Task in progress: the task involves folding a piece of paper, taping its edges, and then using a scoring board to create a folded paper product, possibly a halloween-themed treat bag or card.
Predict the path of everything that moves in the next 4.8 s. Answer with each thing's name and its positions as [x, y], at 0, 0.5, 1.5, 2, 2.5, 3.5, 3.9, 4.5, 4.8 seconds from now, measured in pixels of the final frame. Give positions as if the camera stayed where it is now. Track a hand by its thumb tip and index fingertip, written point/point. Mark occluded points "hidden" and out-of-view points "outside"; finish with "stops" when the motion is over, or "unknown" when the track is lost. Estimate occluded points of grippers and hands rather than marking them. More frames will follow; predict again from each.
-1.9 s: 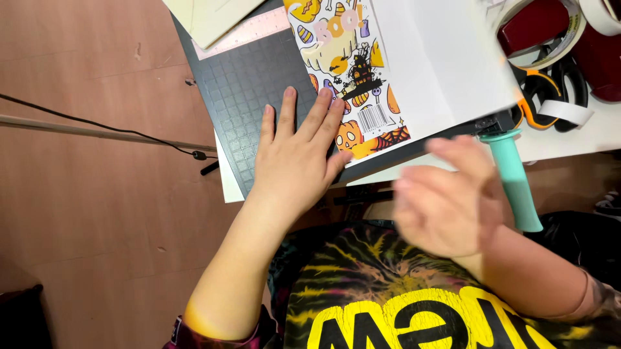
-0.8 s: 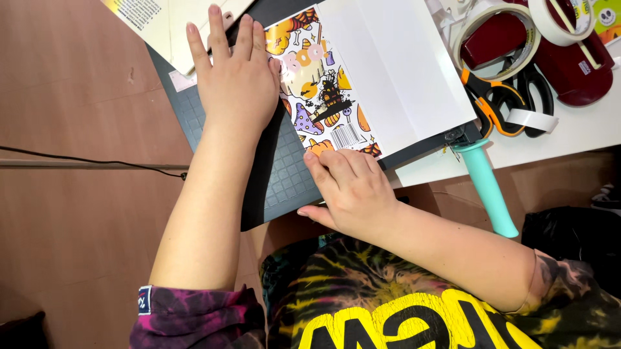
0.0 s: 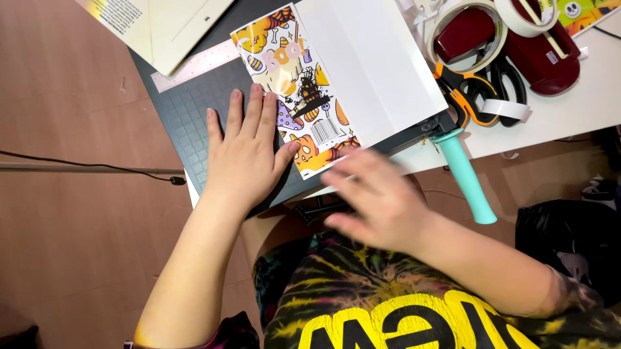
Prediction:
Halloween printed paper treat bag: [338, 76] [318, 91] [304, 91] stops
left hand: [298, 142]/[270, 92] [275, 161]/[253, 111] [364, 158]/[368, 131] stops
right hand: [332, 216]/[331, 174] [425, 136]/[426, 110] [389, 137]/[394, 140] [397, 133]/[398, 143] [390, 139]/[395, 143] [393, 140]/[398, 146] [393, 140]/[395, 133] [402, 133]/[402, 137] [394, 135]/[383, 140]

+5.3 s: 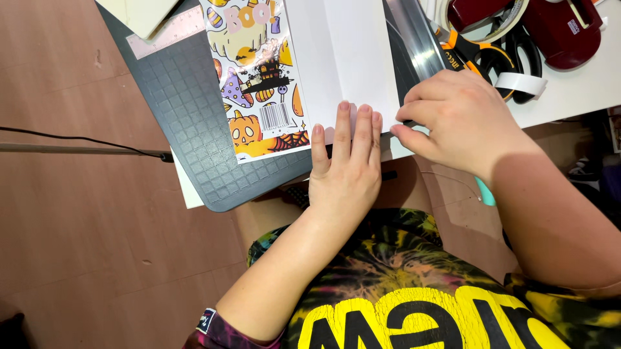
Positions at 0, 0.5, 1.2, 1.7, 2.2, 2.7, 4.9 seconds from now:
Halloween printed paper treat bag: [303, 68] [301, 70] [301, 70] [302, 59] [302, 61] [304, 63] [317, 57]
left hand: [370, 147]/[376, 112] [369, 147]/[375, 112] [370, 148]/[374, 111] [381, 138]/[378, 100] [376, 137]/[383, 100] [377, 136]/[382, 101] [385, 147]/[394, 126]
right hand: [397, 124]/[402, 118] [396, 120]/[409, 125] [391, 112]/[399, 115] [402, 105]/[400, 106] [403, 98]/[402, 102] [403, 100]/[410, 108] outside

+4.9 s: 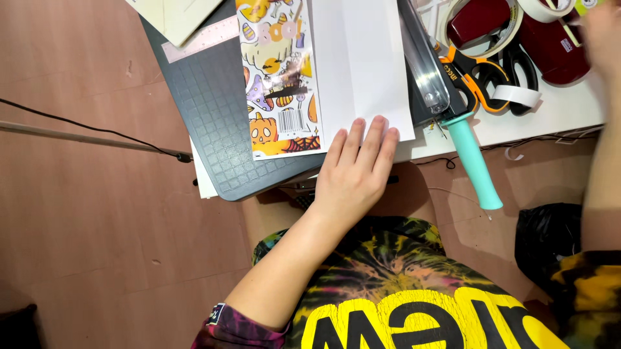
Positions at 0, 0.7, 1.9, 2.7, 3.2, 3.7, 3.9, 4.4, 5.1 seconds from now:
Halloween printed paper treat bag: [325, 70] [308, 77] [286, 78] [313, 78] [302, 84] [301, 85] [300, 85] [298, 84] [302, 81]
left hand: [383, 151]/[392, 132] [335, 164]/[326, 131] [328, 139]/[291, 79] [311, 152]/[300, 87] [324, 143]/[304, 87] [307, 118]/[293, 65] [306, 118]/[294, 66] [304, 117]/[314, 83] [303, 118]/[310, 83]
right hand: [587, 12]/[587, 12] [383, 102]/[397, 41] [359, 179]/[361, 92] [397, 88]/[377, 66] [338, 105]/[336, 50] [333, 112]/[333, 56] [331, 113]/[333, 56] [330, 106]/[331, 52] [314, 35]/outside

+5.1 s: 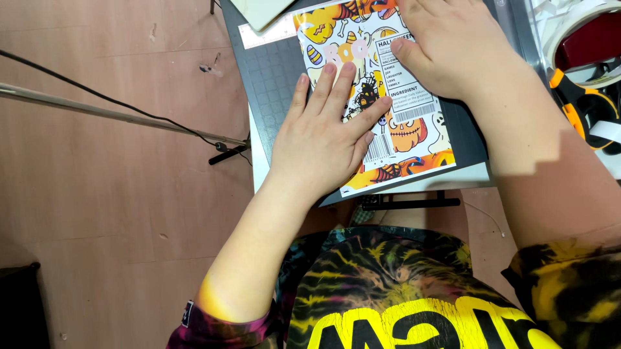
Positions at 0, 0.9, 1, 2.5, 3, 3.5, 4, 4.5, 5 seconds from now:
Halloween printed paper treat bag: [374, 92] [375, 96] [376, 96] [370, 94] [364, 94] [349, 93] [402, 98] [334, 100] [308, 74]
left hand: [371, 133]/[387, 97] [365, 121]/[362, 72] [367, 120]/[370, 75] [391, 19]/outside [411, 21]/outside [424, 8]/outside [454, 184]/[446, 119] [353, 191]/[356, 150] [318, 161]/[318, 126]
right hand: [394, 43]/[402, 5] [411, 212]/[397, 167] [409, 210]/[396, 167] [404, 45]/outside [415, 120]/[429, 66] [434, 194]/[453, 141] [441, 178]/[439, 138] [609, 82]/outside outside

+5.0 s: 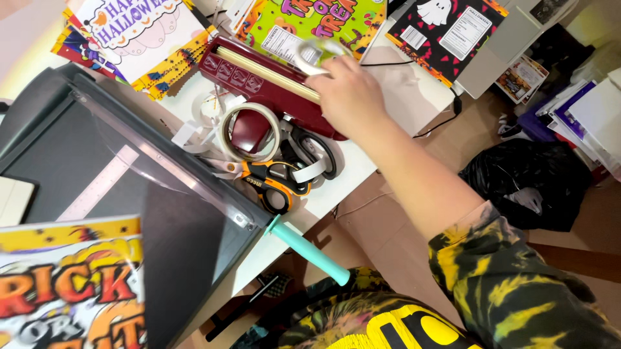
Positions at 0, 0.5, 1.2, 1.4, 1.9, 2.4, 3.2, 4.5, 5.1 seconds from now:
Halloween printed paper treat bag: [68, 296] [165, 305] [194, 272] [185, 301] outside outside [23, 256] [43, 252] [35, 252]
dark red paper crimper: [274, 87] [268, 94] [269, 89] [283, 81] [211, 147] outside outside [82, 342] [95, 323]
left hand: [132, 345]/[114, 318] outside [196, 333]/[128, 323] outside/[141, 326] outside outside outside outside [54, 340]/[52, 344]
right hand: [315, 91]/[304, 84] [326, 130]/[327, 105] [296, 112]/[309, 84] [293, 98]/[314, 74] [253, 169]/[268, 101] [170, 317]/[140, 289] [134, 245]/[150, 239] [135, 255]/[131, 237] [217, 245]/[183, 211]

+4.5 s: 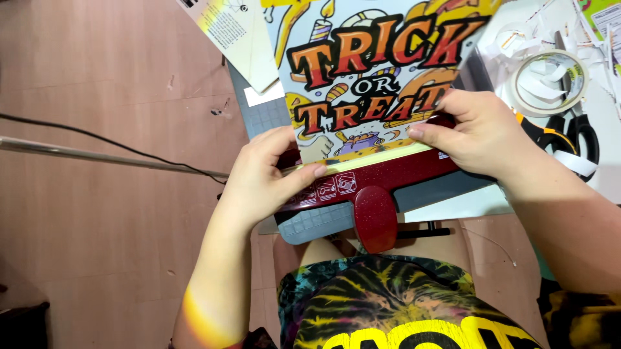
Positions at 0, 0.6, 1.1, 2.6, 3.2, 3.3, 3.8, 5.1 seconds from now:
Halloween printed paper treat bag: [374, 78] [365, 73] [355, 71] [331, 85] [349, 79] [346, 79] [327, 75] [347, 67]
left hand: [319, 163]/[301, 155] [321, 157]/[308, 158] [315, 159]/[308, 149] [307, 178]/[306, 166] [303, 157]/[307, 152] [299, 156]/[303, 151] [301, 155]/[304, 143] [308, 163]/[297, 156]
right hand: [413, 132]/[412, 115] [470, 172]/[467, 123] [470, 148]/[462, 115] [463, 123]/[453, 145] [491, 136]/[477, 145] [500, 150]/[482, 139] [452, 127]/[451, 110] [416, 135]/[421, 128]

